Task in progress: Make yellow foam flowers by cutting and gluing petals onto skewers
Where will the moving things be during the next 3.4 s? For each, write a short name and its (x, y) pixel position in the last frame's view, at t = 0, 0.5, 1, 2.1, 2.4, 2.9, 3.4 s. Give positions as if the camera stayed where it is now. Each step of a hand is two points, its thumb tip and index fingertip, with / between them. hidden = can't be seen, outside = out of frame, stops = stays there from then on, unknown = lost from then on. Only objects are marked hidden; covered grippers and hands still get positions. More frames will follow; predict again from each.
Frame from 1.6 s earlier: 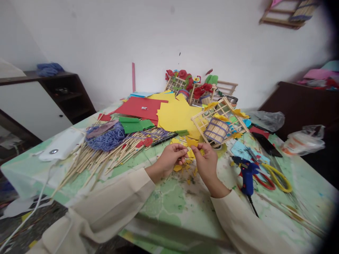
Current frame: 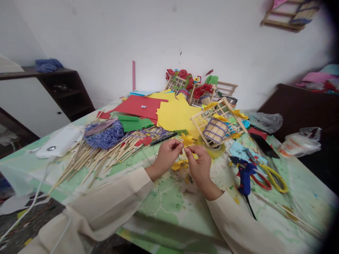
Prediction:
left hand: (185, 144)/(183, 149) (188, 149)/(188, 153) (188, 148)/(186, 153) (187, 151)/(185, 156) stops
right hand: (186, 148)/(185, 151) (188, 147)/(189, 152) (187, 147)/(191, 153) (195, 150)/(187, 149) stops

